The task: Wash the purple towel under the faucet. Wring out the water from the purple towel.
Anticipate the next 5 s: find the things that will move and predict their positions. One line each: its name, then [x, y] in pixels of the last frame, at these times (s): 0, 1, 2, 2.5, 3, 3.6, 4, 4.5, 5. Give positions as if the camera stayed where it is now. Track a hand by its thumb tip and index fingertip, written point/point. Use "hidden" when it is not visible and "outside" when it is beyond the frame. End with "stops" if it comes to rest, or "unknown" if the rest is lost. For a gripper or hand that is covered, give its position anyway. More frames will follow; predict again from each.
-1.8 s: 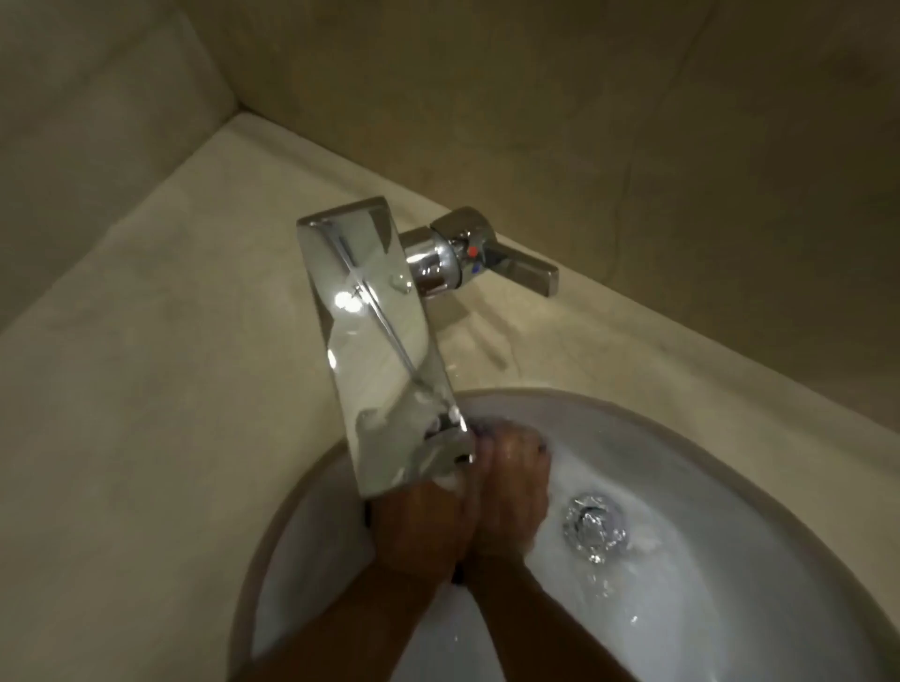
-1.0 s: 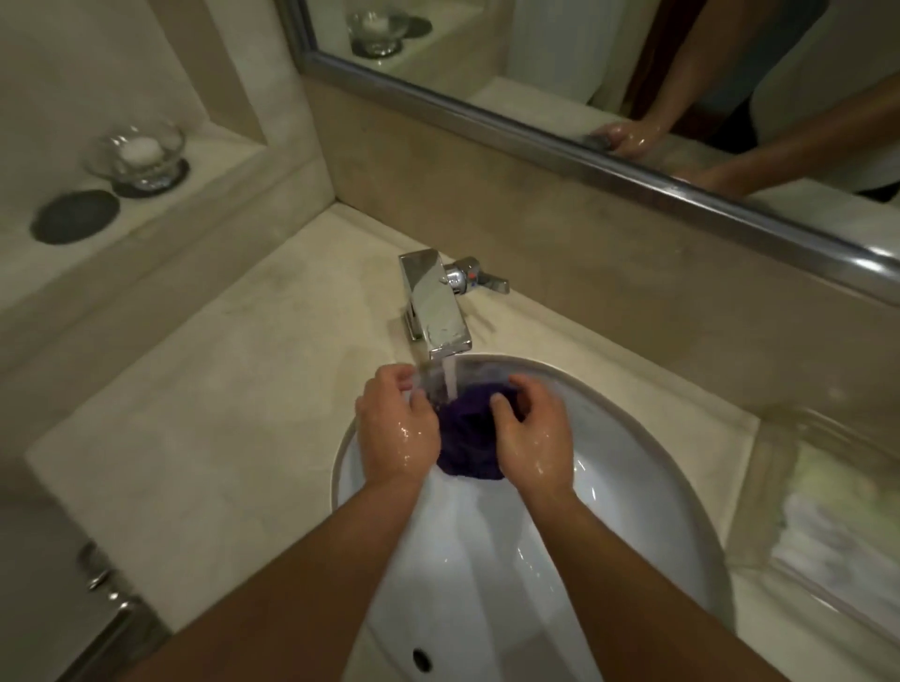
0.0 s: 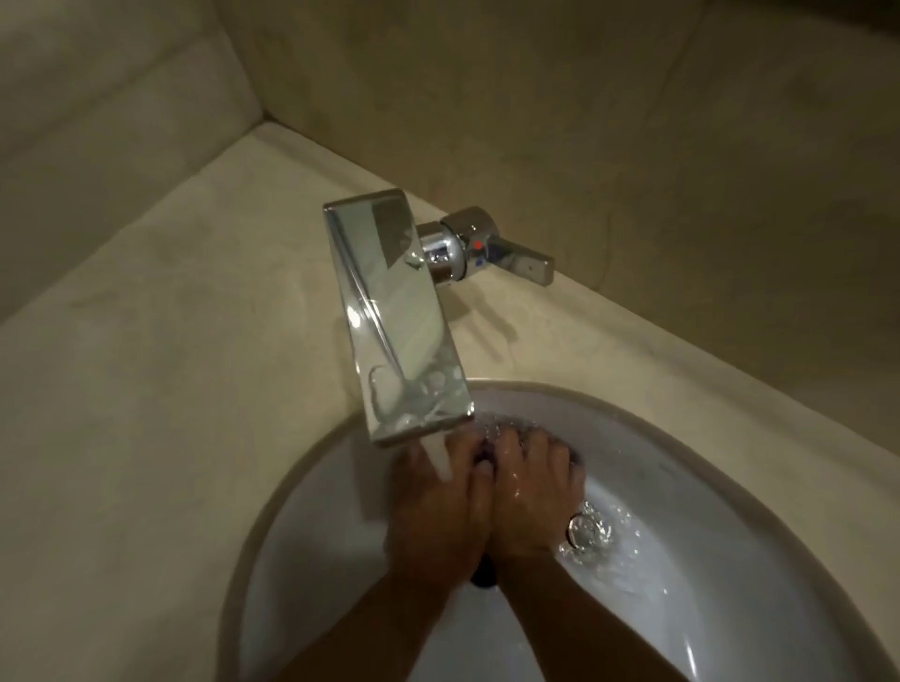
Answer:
purple towel: [487, 457] [463, 462] [414, 559] [398, 570] outside hidden hidden hidden hidden
left hand: [482, 463]/[475, 443] [480, 442]/[456, 447] [440, 415]/[495, 480] [408, 430]/[462, 474] [676, 645]/[713, 645] unknown
right hand: [491, 459]/[500, 449] [453, 453]/[451, 443] [530, 382]/[489, 278] [551, 347]/[528, 277] [703, 653]/[638, 611] unknown

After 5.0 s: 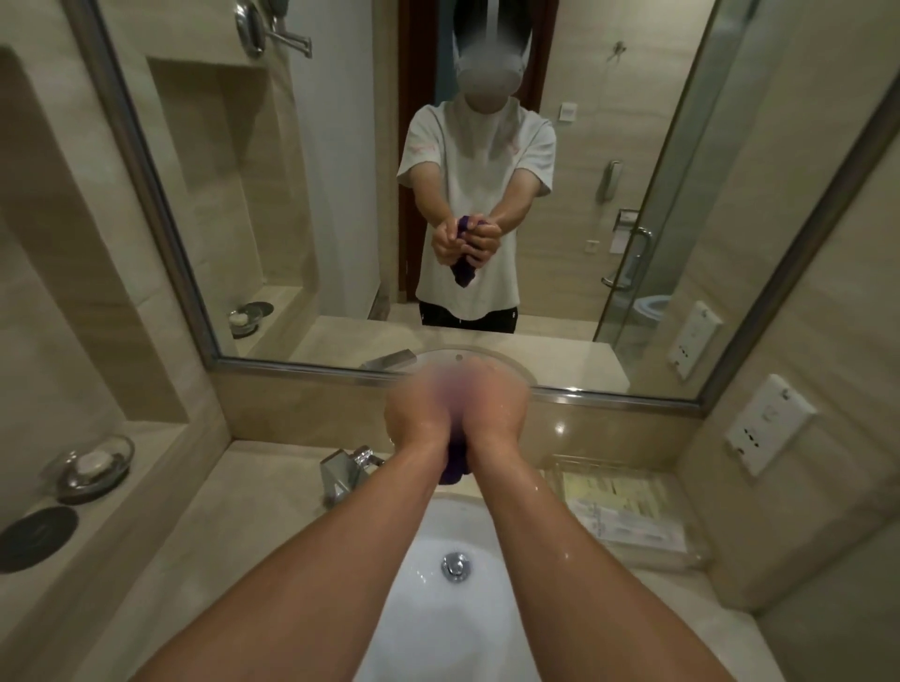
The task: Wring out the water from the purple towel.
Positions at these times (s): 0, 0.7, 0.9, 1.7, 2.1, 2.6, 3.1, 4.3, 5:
purple towel: [456, 447] [478, 381] [476, 465] [485, 407] [498, 411] [488, 438] [467, 437] [450, 390] [432, 419]
left hand: [439, 369]/[456, 390] [471, 359]/[492, 377] [479, 380]/[493, 397] [468, 358]/[507, 387] [500, 368]/[502, 398] [475, 370]/[490, 410] [480, 289]/[499, 322] [446, 226]/[437, 285] [499, 282]/[479, 304]
right hand: [464, 370]/[459, 388] [450, 359]/[462, 344] [476, 362]/[472, 390] [511, 368]/[510, 346] [505, 377]/[479, 400] [503, 388]/[480, 414] [469, 385]/[476, 343] [469, 375]/[469, 366] [538, 190]/[530, 204]

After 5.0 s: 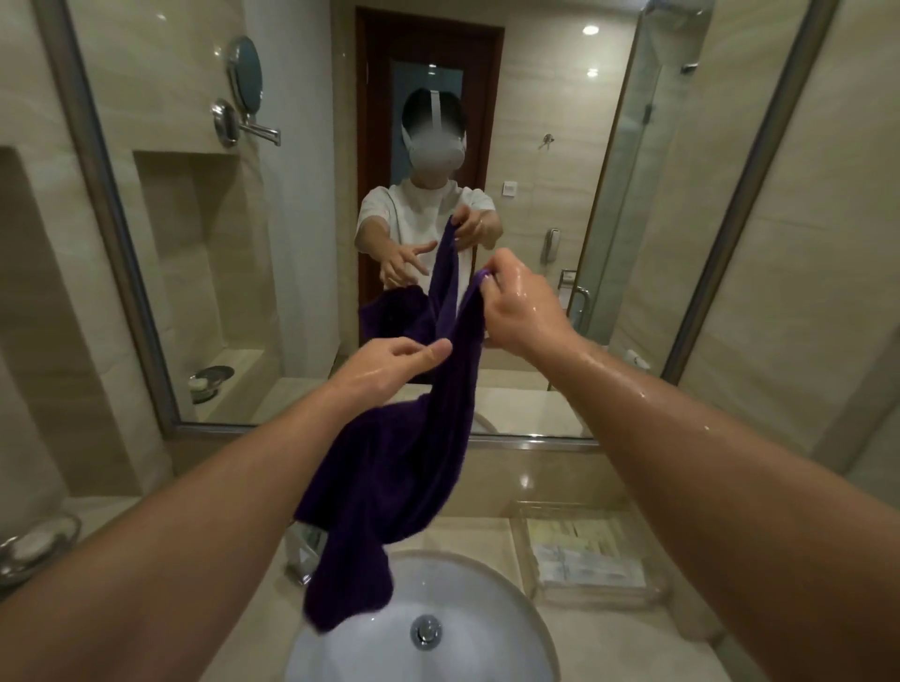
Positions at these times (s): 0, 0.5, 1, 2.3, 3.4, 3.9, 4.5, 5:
purple towel: [401, 464] [423, 467] [457, 464] [536, 433] [484, 514] [466, 436] [500, 419] [484, 448]
left hand: [454, 341]/[438, 360] [429, 237]/[446, 278] [459, 275]/[477, 322] [411, 565]/[421, 544] [445, 382]/[455, 389] [480, 373]/[466, 372] [425, 468]/[451, 512] [441, 492]/[481, 508]
right hand: [481, 267]/[475, 278] [458, 322]/[464, 358] [466, 311]/[445, 350] [562, 242]/[551, 259] [512, 337]/[508, 344] [472, 318]/[488, 310] [499, 291]/[490, 305] [479, 324]/[477, 339]

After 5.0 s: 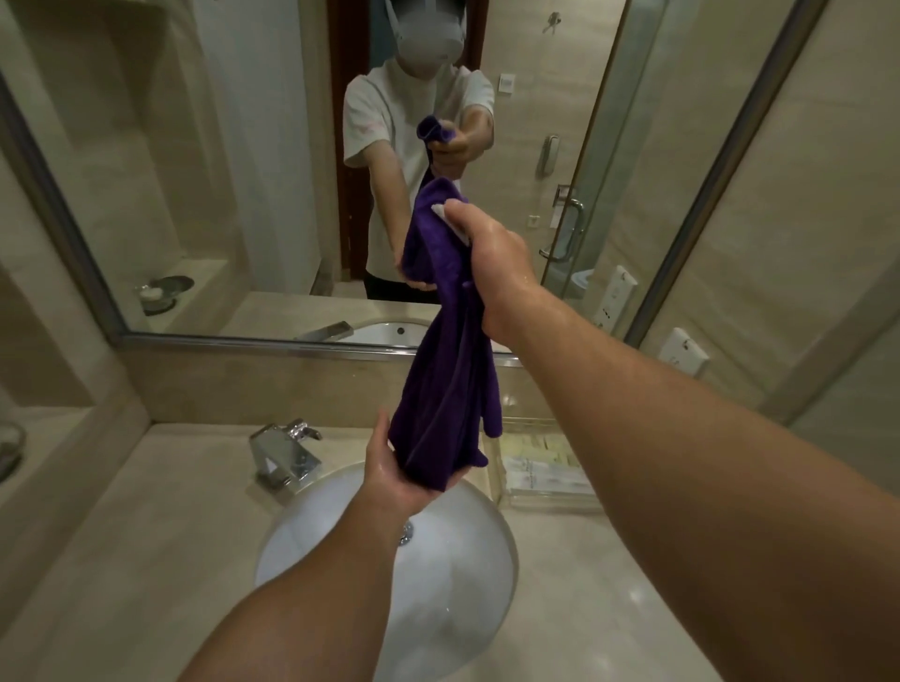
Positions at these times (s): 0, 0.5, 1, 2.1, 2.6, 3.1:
purple towel: [446, 359] [436, 352] [417, 319] [431, 347] [421, 411] [423, 373]
left hand: [401, 405]/[444, 421] [407, 396]/[427, 402] [448, 145]/[469, 220] [358, 285]/[390, 327] [411, 381]/[462, 407] [426, 349]/[410, 352]
right hand: [438, 212]/[438, 234] [424, 217]/[435, 230] [451, 220]/[443, 231] [433, 256]/[435, 273] [375, 345]/[379, 351] [441, 364]/[409, 366]

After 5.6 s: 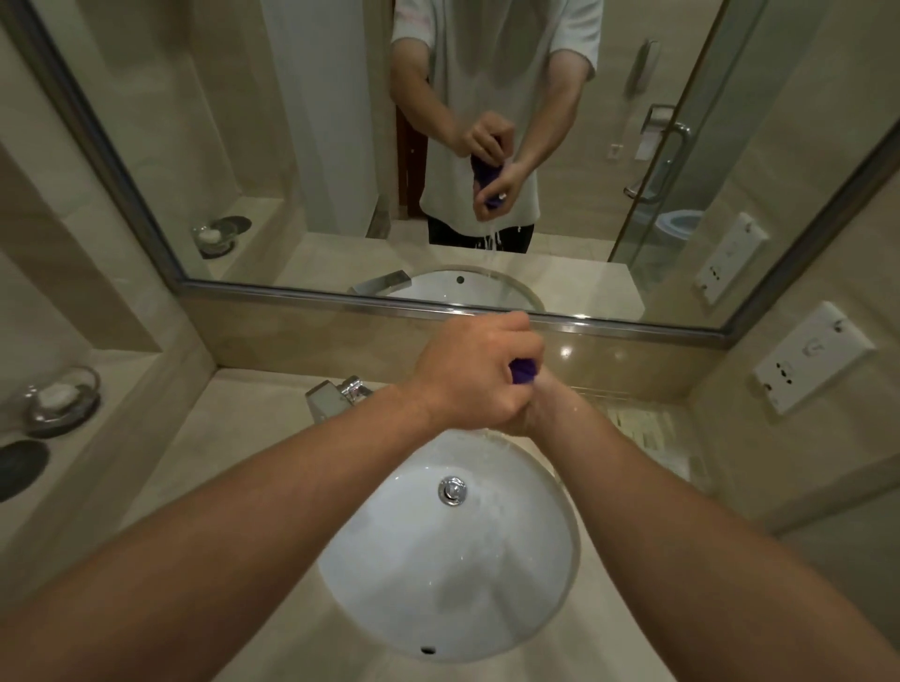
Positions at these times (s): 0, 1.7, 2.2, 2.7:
purple towel: [522, 371] [521, 391] [494, 370] [471, 351]

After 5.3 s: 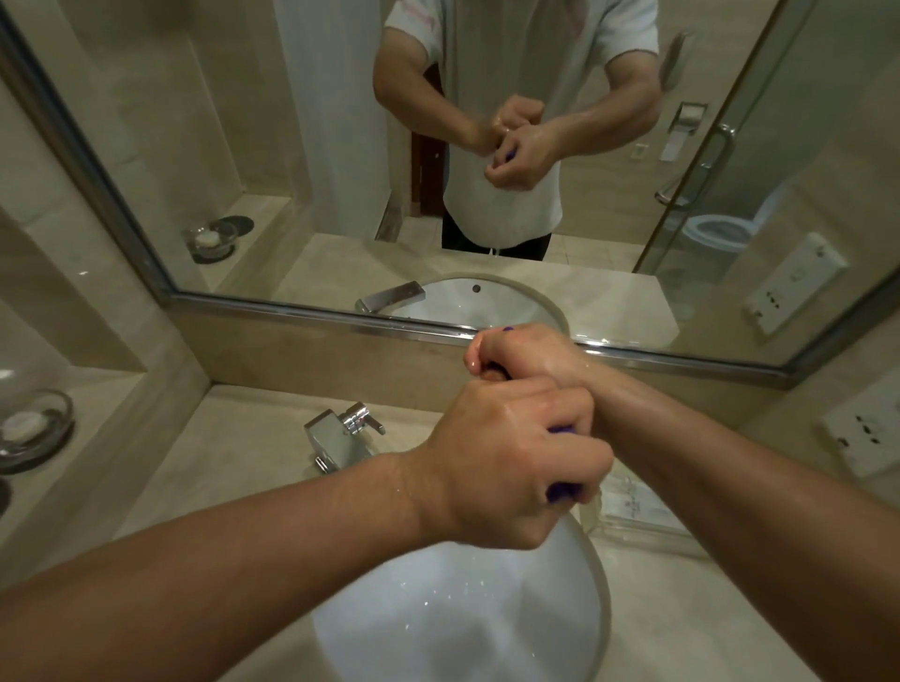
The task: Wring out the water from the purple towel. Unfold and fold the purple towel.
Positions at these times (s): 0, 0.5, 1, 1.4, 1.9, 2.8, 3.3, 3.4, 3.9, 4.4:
purple towel: [561, 489] [552, 513] [547, 579] [544, 613] [560, 610] [487, 459] [579, 355] [585, 378] [632, 393] [623, 396]
right hand: [464, 353]/[461, 363] [456, 375]/[450, 389] [468, 414]/[454, 436] [434, 430]/[436, 457] [458, 419]/[483, 457] [514, 458]/[513, 438] [649, 299]/[629, 291] [675, 281]/[651, 279] [738, 204]/[665, 225] [701, 341]/[690, 290]

